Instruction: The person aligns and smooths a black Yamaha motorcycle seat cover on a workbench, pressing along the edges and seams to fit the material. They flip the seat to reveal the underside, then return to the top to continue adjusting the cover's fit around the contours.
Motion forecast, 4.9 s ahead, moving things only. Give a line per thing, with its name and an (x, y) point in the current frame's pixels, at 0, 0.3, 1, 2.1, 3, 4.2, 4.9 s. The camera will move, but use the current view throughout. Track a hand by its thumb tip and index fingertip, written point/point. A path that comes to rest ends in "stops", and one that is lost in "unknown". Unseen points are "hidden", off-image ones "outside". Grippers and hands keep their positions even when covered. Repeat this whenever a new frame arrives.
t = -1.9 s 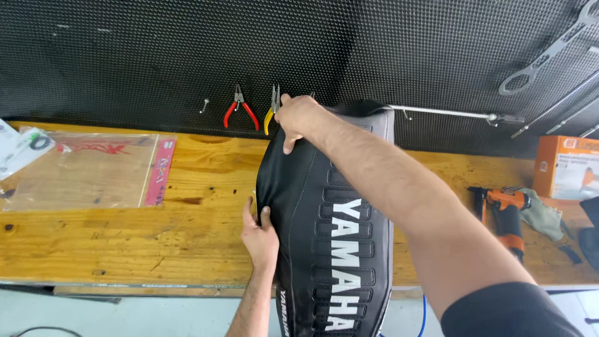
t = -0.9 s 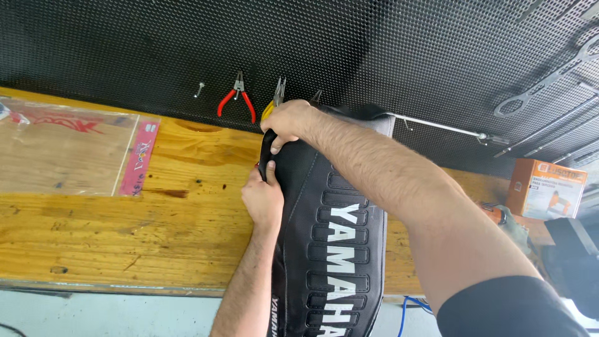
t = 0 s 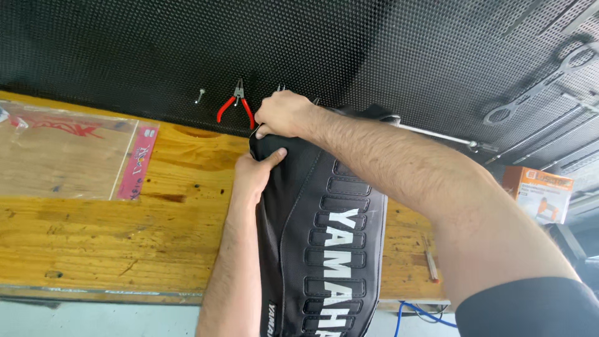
motorcycle seat with black Yamaha cover: (326, 236) (332, 229) (331, 234) (328, 235) (327, 237) (323, 241) (354, 239)
left hand: (290, 146)/(275, 153) (282, 141)/(276, 158) (270, 133)/(269, 149) (291, 140)/(294, 153) (261, 183)/(254, 193) (258, 191)/(252, 217) (292, 205)/(281, 208)
right hand: (256, 135)/(266, 126) (285, 133)/(279, 120) (271, 127)/(268, 116) (271, 136)/(288, 131) (270, 139)/(287, 131) (265, 162)/(285, 140) (313, 153)/(335, 134)

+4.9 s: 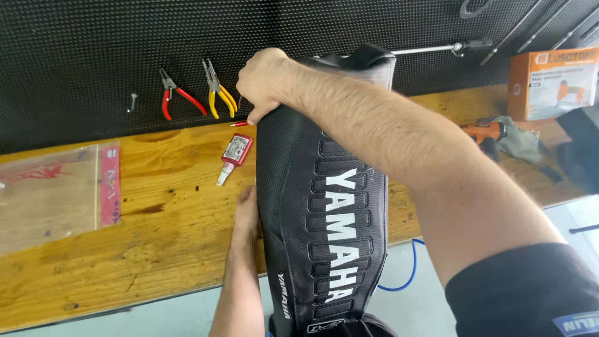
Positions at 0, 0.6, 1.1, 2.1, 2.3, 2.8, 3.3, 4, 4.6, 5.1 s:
motorcycle seat with black Yamaha cover: (326, 199) (321, 198) (319, 201) (314, 203) (317, 201) (318, 202) (314, 202) (319, 199) stops
left hand: (256, 183)/(252, 187) (250, 112)/(253, 112) (249, 111)/(252, 116) (237, 115)/(245, 127) (231, 117)/(242, 128) (233, 117)/(246, 127) (232, 119)/(248, 129) (268, 121)/(256, 127) (262, 113)/(260, 128) (255, 113)/(257, 130)
right hand: (246, 127)/(267, 97) (228, 98)/(235, 102) (312, 185)/(309, 148) (259, 153)/(249, 122) (270, 242)/(260, 214) (294, 296)/(281, 276) (348, 225)/(346, 208) (363, 117)/(370, 106) (359, 111)/(363, 109) (360, 113)/(364, 109)

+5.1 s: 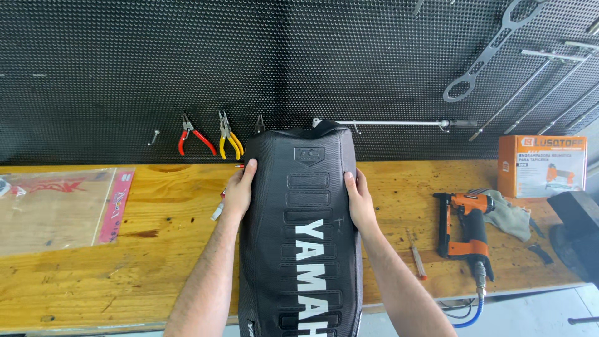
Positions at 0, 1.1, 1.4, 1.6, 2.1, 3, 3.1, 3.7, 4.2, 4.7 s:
right hand: (346, 171)/(353, 168) (256, 148)/(282, 141) (259, 148)/(287, 138) (265, 153)/(284, 133) (367, 188)/(363, 179) (359, 194)/(357, 189) (359, 194)/(357, 189) (358, 219)/(368, 208) (357, 216)/(361, 210) (360, 251)/(355, 258)

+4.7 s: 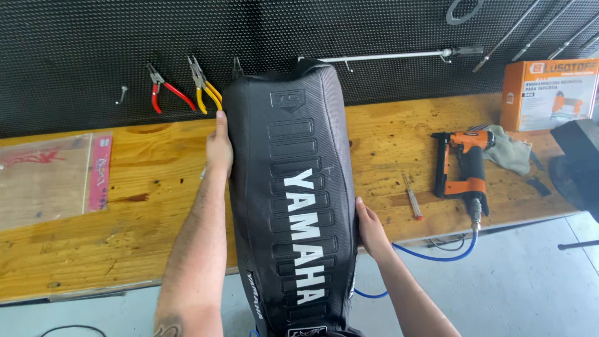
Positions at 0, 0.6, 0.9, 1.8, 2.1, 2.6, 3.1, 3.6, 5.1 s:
right hand: (351, 198)/(347, 205) (357, 203)/(352, 203) (357, 203)/(351, 203) (357, 181)/(354, 185) (359, 185)/(355, 182) (360, 187)/(355, 183) (359, 187)/(351, 186) (359, 187)/(352, 185) (309, 211)/(309, 169)

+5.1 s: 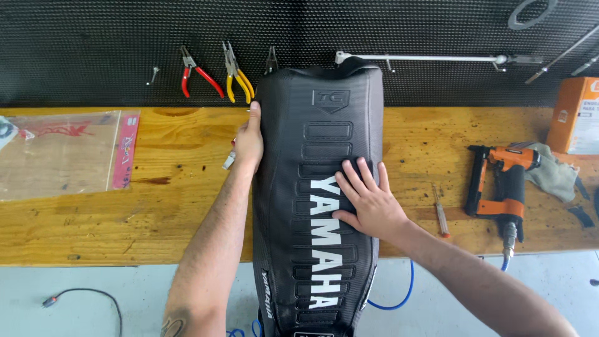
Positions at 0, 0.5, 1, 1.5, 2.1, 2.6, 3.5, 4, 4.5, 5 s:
left hand: (258, 100)/(267, 123) (256, 101)/(265, 124) (255, 102)/(266, 123) (255, 103)/(263, 121) (258, 103)/(263, 121) (251, 164)/(261, 177) (243, 181)/(245, 199) (251, 171)/(253, 184) (264, 170)/(263, 190) (250, 173)/(251, 190)
right hand: (330, 216)/(335, 172) (297, 239)/(291, 184) (269, 236)/(265, 181) (255, 230)/(259, 174) (251, 219)/(254, 172) (254, 218)/(256, 172) (252, 214)/(251, 170) (384, 218)/(393, 200) (381, 214)/(383, 200) (382, 214)/(381, 202)

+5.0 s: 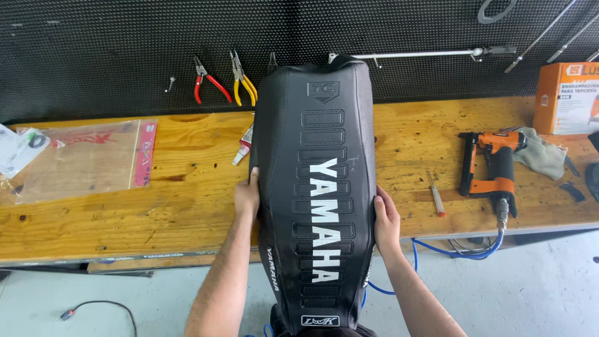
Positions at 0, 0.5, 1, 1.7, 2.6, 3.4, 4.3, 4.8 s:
left hand: (258, 168)/(260, 186) (258, 170)/(258, 181) (266, 170)/(273, 176) (245, 172)/(261, 182) (254, 175)/(265, 190) stops

